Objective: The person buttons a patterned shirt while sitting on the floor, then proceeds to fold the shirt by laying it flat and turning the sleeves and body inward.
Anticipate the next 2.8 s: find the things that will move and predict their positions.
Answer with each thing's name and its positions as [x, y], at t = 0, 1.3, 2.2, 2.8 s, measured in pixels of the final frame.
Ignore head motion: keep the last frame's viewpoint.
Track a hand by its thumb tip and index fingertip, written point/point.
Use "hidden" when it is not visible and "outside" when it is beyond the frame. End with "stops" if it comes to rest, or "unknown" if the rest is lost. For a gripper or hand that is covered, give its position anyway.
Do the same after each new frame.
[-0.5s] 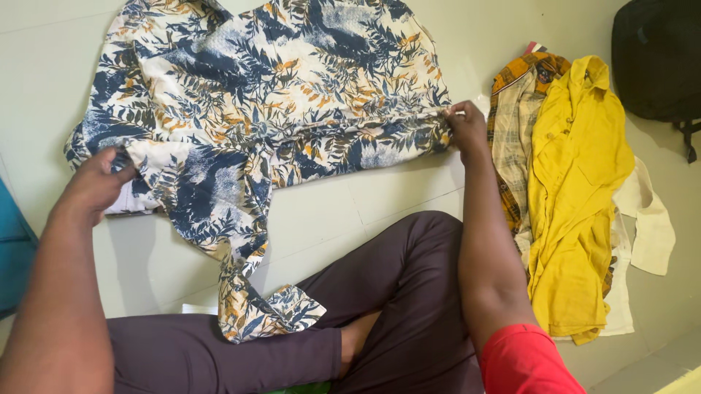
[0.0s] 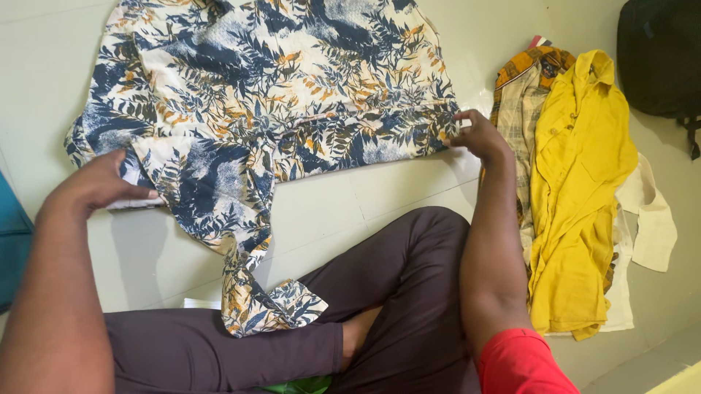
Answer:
leaf-patterned shirt: [268, 98] [279, 116] [262, 110] [272, 124]
left hand: [152, 196]/[134, 160] [137, 173]/[124, 168] [141, 189]/[132, 176] [143, 204]/[130, 198]
right hand: [450, 143]/[459, 120] [437, 115]/[445, 121] [437, 124]/[446, 112] [442, 143]/[449, 131]

